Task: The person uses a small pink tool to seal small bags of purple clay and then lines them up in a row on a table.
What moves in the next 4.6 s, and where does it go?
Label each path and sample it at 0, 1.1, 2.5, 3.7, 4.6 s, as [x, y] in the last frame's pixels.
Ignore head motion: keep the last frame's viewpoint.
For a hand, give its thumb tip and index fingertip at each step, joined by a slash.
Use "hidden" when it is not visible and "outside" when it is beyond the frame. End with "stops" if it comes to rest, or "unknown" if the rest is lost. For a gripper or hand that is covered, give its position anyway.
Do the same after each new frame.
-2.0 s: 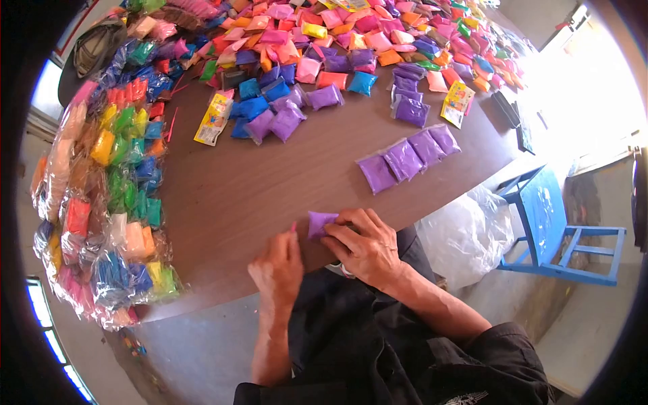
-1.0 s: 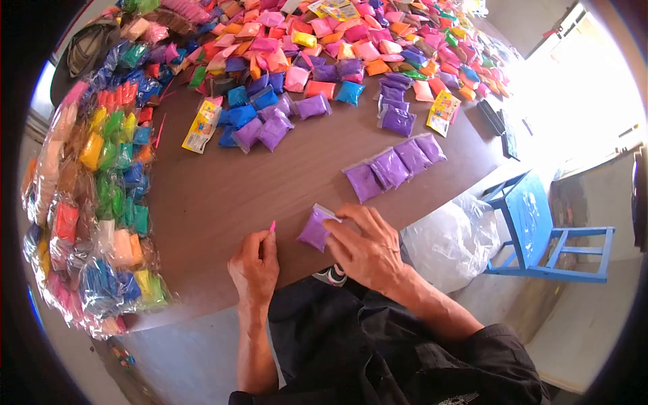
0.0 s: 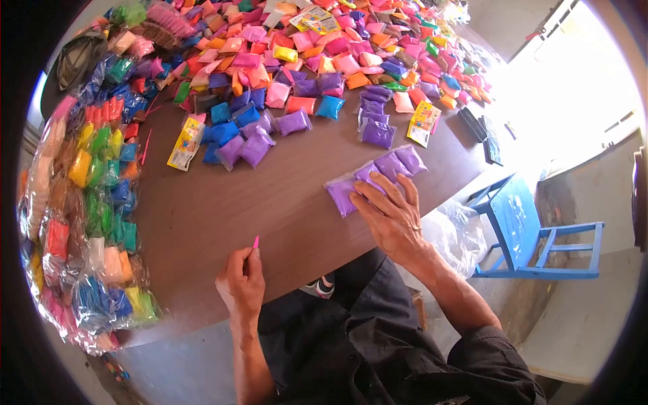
small pink tool: [256, 243] [254, 244] [294, 248] [306, 239] [294, 229]
small bag of purple clay: [256, 147] [252, 150] [301, 251] stops
left hand: [255, 251]/[251, 253] [253, 249]/[249, 252] [290, 256]/[286, 255] [302, 243]/[295, 248] [291, 231]/[286, 231]
right hand: [368, 215]/[356, 196] [256, 166]/[253, 138] [306, 281]/[302, 255] [308, 276]/[303, 257] [308, 277]/[303, 256]

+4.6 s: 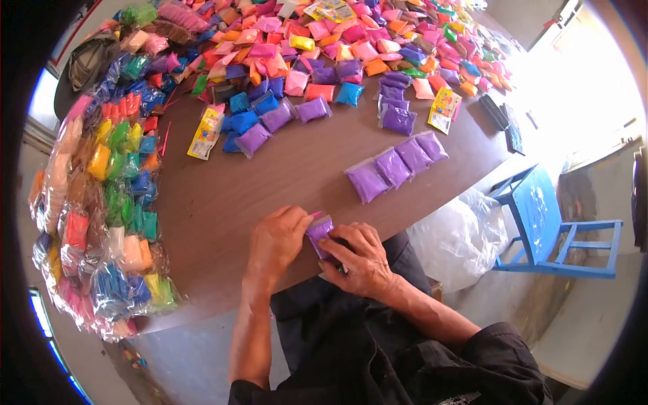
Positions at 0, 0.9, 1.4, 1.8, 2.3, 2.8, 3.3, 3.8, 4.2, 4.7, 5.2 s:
small pink tool: [314, 216] [290, 246] [267, 245] [277, 235] [308, 243] [282, 236] [301, 236] [287, 231] [288, 237] [270, 238] [271, 238]
small bag of purple clay: [322, 236] [323, 240] [323, 235] [317, 234] [315, 233] [316, 234] [316, 235] [316, 234] [316, 234] [314, 227] [321, 204]
left hand: [311, 217]/[306, 217] [281, 247]/[277, 252] [266, 251]/[261, 252] [282, 240]/[279, 243] [302, 246]/[298, 251] [285, 242]/[280, 246] [299, 242]/[293, 245] [286, 237]/[282, 239] [287, 243]/[283, 248] [270, 242]/[266, 246] [270, 242]/[266, 247]
right hand: [327, 263]/[322, 242] [330, 261]/[321, 244] [330, 251]/[325, 236] [326, 249]/[324, 237] [325, 249]/[323, 238] [324, 247]/[323, 237] [324, 248]/[322, 238] [324, 248]/[323, 239] [324, 250]/[324, 240] [313, 255]/[312, 234] [325, 234]/[313, 214]

